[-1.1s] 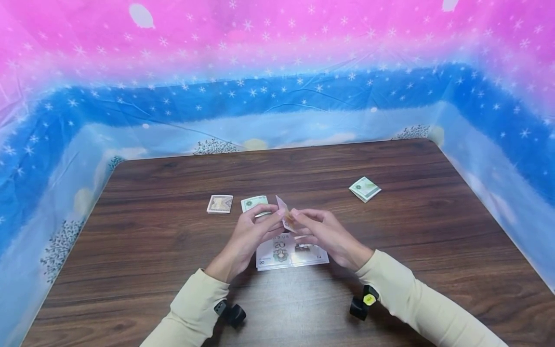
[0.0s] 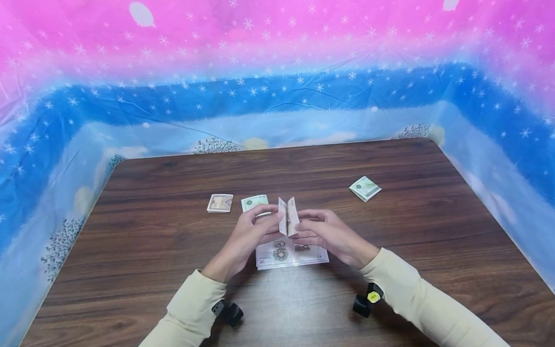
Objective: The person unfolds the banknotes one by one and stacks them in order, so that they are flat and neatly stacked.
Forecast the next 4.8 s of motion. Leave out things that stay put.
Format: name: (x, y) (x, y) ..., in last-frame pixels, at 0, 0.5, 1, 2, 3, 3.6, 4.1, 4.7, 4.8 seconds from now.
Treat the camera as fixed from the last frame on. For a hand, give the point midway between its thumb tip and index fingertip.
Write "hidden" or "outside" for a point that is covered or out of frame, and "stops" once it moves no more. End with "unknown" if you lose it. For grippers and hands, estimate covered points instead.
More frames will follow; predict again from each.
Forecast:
pink 20 banknote: (288, 217) (292, 224) (292, 235) (291, 246) stops
green banknote: (254, 202) (254, 202) (254, 202) (254, 202) (262, 206) (277, 209) (282, 207) (286, 210) (284, 212)
left hand: (276, 212) (266, 220) (264, 229) (264, 238) (264, 221) (276, 225) (282, 222) (270, 206) (267, 206)
right hand: (288, 219) (301, 218) (304, 228) (303, 233) (291, 209) (285, 206) (286, 204) (288, 206) (288, 208)

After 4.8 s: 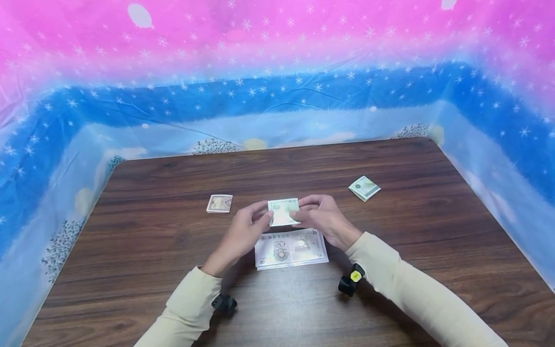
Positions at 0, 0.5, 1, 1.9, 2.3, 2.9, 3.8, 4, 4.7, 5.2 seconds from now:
green banknote: (284, 212) (282, 212) (281, 215) (288, 226) (292, 233) (292, 245) stops
green banknote: (364, 188) (364, 188) (364, 188) (364, 188) (364, 188) (364, 188) (364, 188) (364, 188) (360, 190) (355, 196)
left hand: (267, 206) (268, 205) (274, 205) (266, 216) (265, 225) (265, 236) (262, 229) stops
right hand: (288, 208) (285, 212) (281, 217) (295, 222) (302, 232) (303, 237) (335, 206) (347, 197) (356, 190) (355, 191)

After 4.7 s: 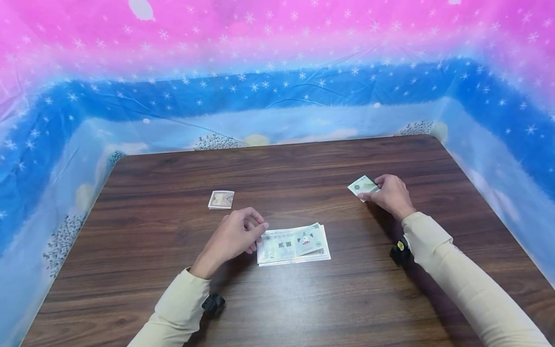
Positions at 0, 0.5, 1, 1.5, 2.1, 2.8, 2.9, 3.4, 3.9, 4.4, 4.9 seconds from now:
green banknote: (363, 187) (357, 193) (332, 193) (300, 206) (293, 210) (293, 208) (294, 210) (296, 214) (293, 230) (293, 242) (293, 242)
left hand: (262, 225) (264, 224) (274, 214) (280, 213) (281, 207) (286, 206) (283, 205) (269, 211) (266, 226) (266, 235) (262, 221)
right hand: (358, 187) (357, 188) (335, 189) (307, 205) (295, 212) (289, 213) (292, 212) (307, 212) (308, 224) (307, 232) (306, 228)

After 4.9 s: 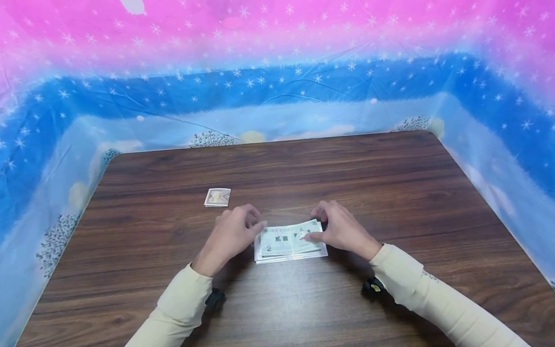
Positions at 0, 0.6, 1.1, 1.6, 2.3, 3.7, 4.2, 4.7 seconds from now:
small brown banknote: (218, 197) (220, 196) (250, 197) (274, 199) (284, 198) (282, 201) (289, 209) (287, 224)
left hand: (259, 219) (226, 204) (253, 206) (275, 209) (286, 208) (277, 199) (265, 207) (264, 221)
right hand: (303, 225) (303, 208) (295, 199) (289, 194) (287, 194) (277, 205) (296, 207) (300, 217)

